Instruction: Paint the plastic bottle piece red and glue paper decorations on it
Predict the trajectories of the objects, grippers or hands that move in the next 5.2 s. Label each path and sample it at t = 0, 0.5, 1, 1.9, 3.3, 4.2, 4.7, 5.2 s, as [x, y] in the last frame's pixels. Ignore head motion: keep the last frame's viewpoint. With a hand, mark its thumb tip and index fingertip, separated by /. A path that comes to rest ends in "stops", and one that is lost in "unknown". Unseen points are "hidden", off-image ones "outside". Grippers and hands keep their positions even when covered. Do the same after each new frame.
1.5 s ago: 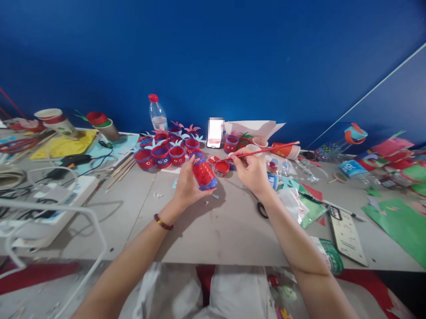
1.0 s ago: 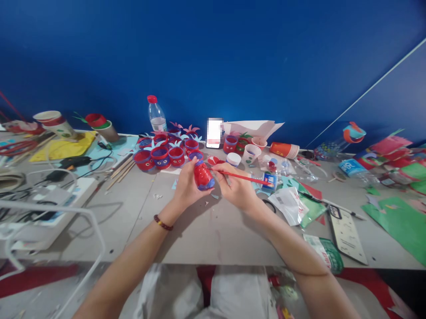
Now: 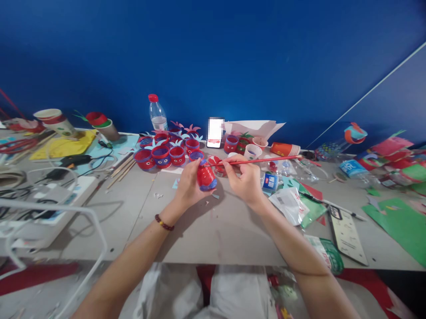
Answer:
long red paintbrush: [248, 162] [262, 158] [247, 172] [255, 161] [256, 159] [262, 152] [251, 161] [254, 161]
left hand: [216, 188]/[200, 159] [216, 188]/[195, 158] [214, 186]/[195, 157] [214, 186]/[193, 155] [212, 184]/[192, 153] [215, 186]/[192, 154] stops
right hand: [225, 164]/[222, 167] [232, 159]/[229, 161] [219, 176]/[213, 180] [230, 163]/[226, 166] [228, 164]/[225, 168] [234, 158]/[232, 162] [220, 171]/[217, 173] [228, 164]/[224, 168]

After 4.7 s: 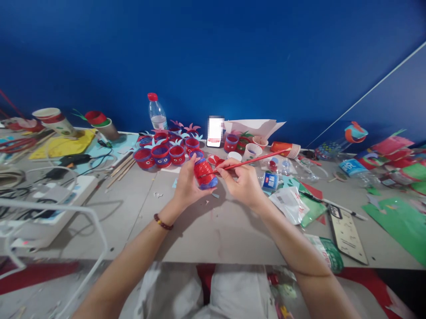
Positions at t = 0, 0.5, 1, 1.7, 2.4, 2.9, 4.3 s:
long red paintbrush: [252, 160] [255, 160] [244, 168] [258, 157] [284, 147] [283, 144] [266, 146]
left hand: [216, 189]/[196, 155] [216, 187]/[195, 154] [216, 187]/[196, 154] [216, 188]/[196, 154] [216, 189]/[197, 155] [214, 188]/[204, 157] [214, 192]/[204, 160]
right hand: [221, 170]/[217, 172] [228, 163]/[224, 167] [217, 176]/[213, 180] [225, 169]/[223, 173] [245, 153]/[242, 156] [244, 153]/[244, 155] [232, 160]/[234, 166]

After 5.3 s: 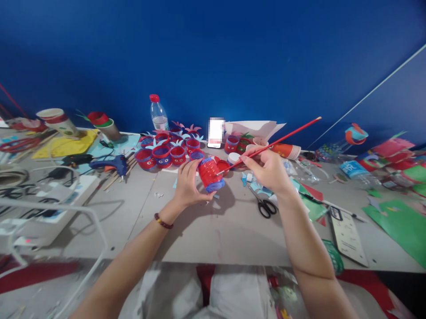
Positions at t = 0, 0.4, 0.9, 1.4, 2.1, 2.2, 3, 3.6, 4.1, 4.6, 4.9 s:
long red paintbrush: [270, 145] [287, 141] [270, 146] [287, 139] [276, 142] [280, 140] [274, 142] [277, 140] [269, 142] [275, 140] [269, 143]
right hand: [240, 157]/[241, 160] [250, 149]/[252, 152] [242, 156]/[243, 158] [251, 146]/[255, 150] [248, 150]/[249, 152] [250, 148]/[252, 151] [247, 150]/[248, 152] [253, 146]/[255, 149] [247, 145]/[251, 148] [251, 143]/[255, 146] [251, 145]/[253, 149]

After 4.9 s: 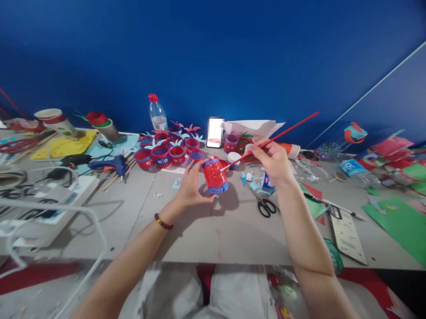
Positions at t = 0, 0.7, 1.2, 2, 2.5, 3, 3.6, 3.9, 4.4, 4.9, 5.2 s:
long red paintbrush: [269, 142] [276, 138] [255, 147] [288, 149] [232, 172] [225, 172] [280, 149] [284, 142] [260, 149] [280, 142] [260, 172]
left hand: [214, 194]/[208, 161] [214, 194]/[205, 160] [215, 195]/[208, 161] [214, 191]/[199, 158] [211, 194]/[202, 158] [215, 199]/[202, 155] [213, 192]/[207, 160] stops
right hand: [251, 145]/[253, 148] [252, 142]/[256, 146] [238, 151]/[241, 155] [258, 138]/[254, 138] [223, 197]/[219, 149] [217, 198]/[212, 151] [262, 142]/[247, 140] [254, 148]/[251, 148] [235, 161]/[234, 165] [243, 153]/[241, 156] [228, 169]/[223, 170]

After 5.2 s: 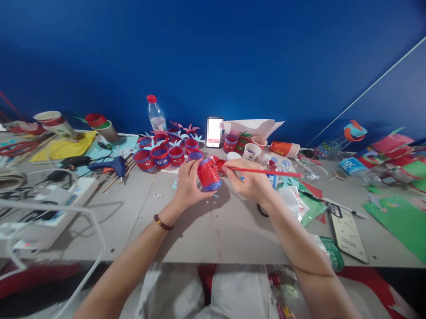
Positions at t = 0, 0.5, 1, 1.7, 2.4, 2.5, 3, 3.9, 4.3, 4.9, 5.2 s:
long red paintbrush: [258, 171] [259, 165] [271, 152] [263, 165] [270, 153] [273, 151] [250, 186] [275, 154] [277, 153] [260, 174] [264, 162]
left hand: [215, 190]/[202, 159] [215, 190]/[203, 160] [215, 190]/[203, 159] [216, 192]/[205, 160] [217, 193]/[204, 161] [217, 191]/[202, 160] [215, 189]/[200, 160] [212, 185]/[197, 158] [210, 185]/[197, 157] stops
right hand: [226, 169]/[222, 170] [221, 174]/[215, 177] [236, 157]/[229, 160] [223, 171]/[216, 173] [235, 156]/[229, 161] [238, 155]/[231, 159] [222, 175]/[216, 176] [236, 159]/[230, 163] [238, 159]/[232, 162] [225, 175]/[218, 178] [227, 170]/[220, 175]

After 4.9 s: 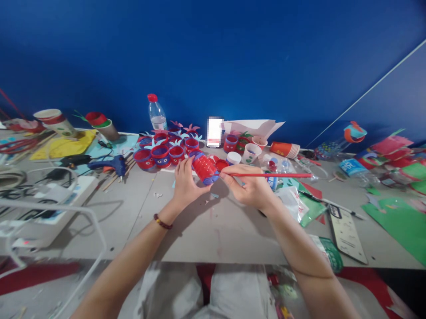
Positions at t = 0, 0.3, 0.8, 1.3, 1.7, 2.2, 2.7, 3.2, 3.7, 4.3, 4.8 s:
red-painted blue plastic bottle piece: [205, 168] [205, 168] [206, 169] [207, 169] [208, 169] [208, 170] [209, 169] [214, 174] [215, 173] [216, 175] [210, 173]
long red paintbrush: [261, 175] [265, 162] [272, 151] [280, 148] [270, 148] [271, 145] [285, 141] [260, 155] [239, 171] [241, 171] [275, 145]
left hand: [210, 183]/[196, 157] [210, 182]/[195, 156] [210, 183]/[195, 157] [210, 184]/[196, 156] [211, 185]/[197, 156] [210, 186]/[198, 157] [212, 187]/[195, 157] [216, 193]/[202, 159] [217, 195]/[199, 159] [217, 195]/[206, 161] [215, 190]/[204, 158]
right hand: [225, 175]/[218, 178] [228, 170]/[221, 175] [235, 161]/[230, 169] [241, 154]/[237, 158] [240, 156]/[242, 157] [240, 156]/[242, 160] [250, 147]/[253, 149] [245, 146]/[234, 144] [232, 163]/[222, 152] [234, 162]/[224, 154] [249, 144]/[249, 144]

